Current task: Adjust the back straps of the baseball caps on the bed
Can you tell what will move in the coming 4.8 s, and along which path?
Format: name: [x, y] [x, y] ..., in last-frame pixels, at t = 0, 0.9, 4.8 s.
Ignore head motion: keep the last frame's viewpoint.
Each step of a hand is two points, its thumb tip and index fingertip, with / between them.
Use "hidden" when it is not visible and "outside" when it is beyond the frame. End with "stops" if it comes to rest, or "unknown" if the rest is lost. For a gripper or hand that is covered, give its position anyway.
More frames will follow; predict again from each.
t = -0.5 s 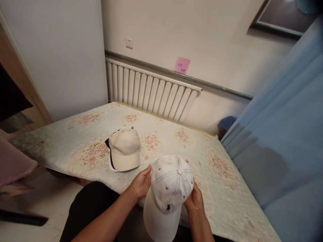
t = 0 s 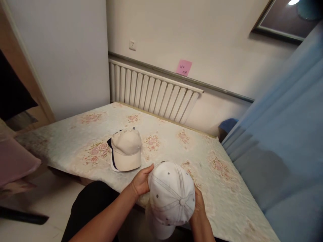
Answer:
white baseball cap with dark logo: [170, 197] [170, 200] [164, 193]
left hand: [155, 165]/[165, 167] [152, 182]/[163, 183] [162, 183]/[167, 188]

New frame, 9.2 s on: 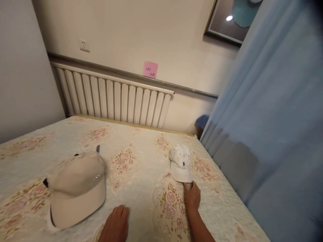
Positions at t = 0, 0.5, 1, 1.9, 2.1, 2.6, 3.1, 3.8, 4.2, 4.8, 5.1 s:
beige baseball cap: [78, 188] [78, 188] [78, 188] [78, 188] [78, 188] [79, 185] [82, 177] [123, 171] [130, 174] [137, 177] [143, 184]
left hand: [123, 219]/[128, 216] [121, 222]/[127, 218] [119, 225]/[126, 218] [60, 236]/[60, 238] [62, 233]/[60, 237] [63, 222]/[58, 231] [72, 204]/[66, 206] [109, 201]/[112, 192] [114, 202]/[119, 189] [119, 204]/[125, 191] [122, 213]/[129, 198]
right hand: [186, 182]/[193, 181] [185, 191]/[191, 189] [168, 207]/[172, 203] [160, 214]/[164, 208] [161, 214]/[163, 210] [161, 215]/[163, 212] [161, 214]/[163, 211] [161, 212]/[164, 206] [163, 210]/[165, 204] [153, 209]/[156, 203] [149, 202]/[152, 192]

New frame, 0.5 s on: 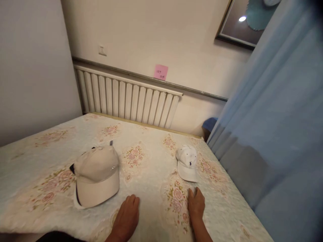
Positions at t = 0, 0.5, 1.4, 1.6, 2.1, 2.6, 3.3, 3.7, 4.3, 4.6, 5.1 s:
beige baseball cap: [97, 175] [97, 175] [97, 175] [97, 175] [98, 173] [101, 166] [136, 164] [141, 167] [147, 171] [152, 177] [146, 193]
left hand: [133, 209]/[138, 206] [131, 211]/[137, 207] [85, 212]/[85, 214] [86, 210]/[85, 213] [88, 201]/[84, 207] [96, 186]/[91, 188] [126, 187]/[127, 180] [129, 190]/[132, 180] [133, 192]/[137, 182] [135, 199]/[141, 188] [128, 179]/[136, 177]
right hand: [191, 189]/[197, 188] [175, 201]/[179, 198] [168, 207]/[171, 202] [168, 207]/[170, 203] [168, 207]/[170, 205] [168, 207]/[170, 204] [168, 206]/[170, 201] [169, 204]/[172, 199] [162, 200]/[164, 196] [159, 193]/[161, 185] [158, 205]/[154, 201]

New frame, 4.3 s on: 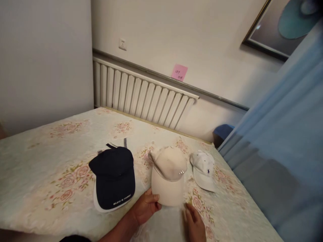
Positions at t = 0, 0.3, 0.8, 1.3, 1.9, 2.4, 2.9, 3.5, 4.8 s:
beige baseball cap: [169, 175] [175, 182] [170, 199] [176, 206] [177, 212] [175, 209] [173, 202] [173, 198] [174, 202]
left hand: [160, 197]/[162, 186] [165, 206]/[168, 194] [155, 183]/[161, 181] [150, 179]/[156, 177] [152, 182]/[155, 181] [153, 181]/[156, 181] [154, 183]/[157, 184] [152, 182]/[156, 181] [163, 193]/[161, 198]
right hand: [186, 209]/[186, 204] [189, 202]/[186, 192] [188, 215]/[181, 209] [196, 223]/[191, 214] [200, 213]/[194, 206] [194, 178]/[187, 182] [185, 162]/[183, 162] [176, 161]/[174, 156] [172, 198]/[171, 196]

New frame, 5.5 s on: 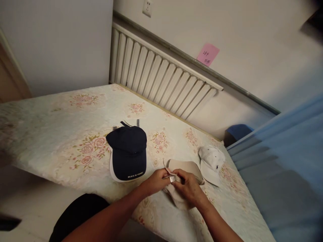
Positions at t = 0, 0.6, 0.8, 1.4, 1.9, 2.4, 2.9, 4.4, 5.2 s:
left hand: [174, 181]/[176, 179] [171, 178]/[170, 175] [170, 178]/[171, 175] [171, 178]/[171, 174] [168, 180]/[169, 178] [170, 181]/[171, 174] [170, 179]/[169, 175] [171, 177]/[171, 171] [171, 178]/[172, 173]
right hand: [174, 181]/[170, 176] [177, 172]/[176, 175] [182, 169]/[182, 171] [171, 178]/[173, 177] [171, 184]/[172, 179] [173, 181]/[172, 176] [171, 176]/[171, 176] [178, 174]/[178, 176] [176, 174]/[176, 174]

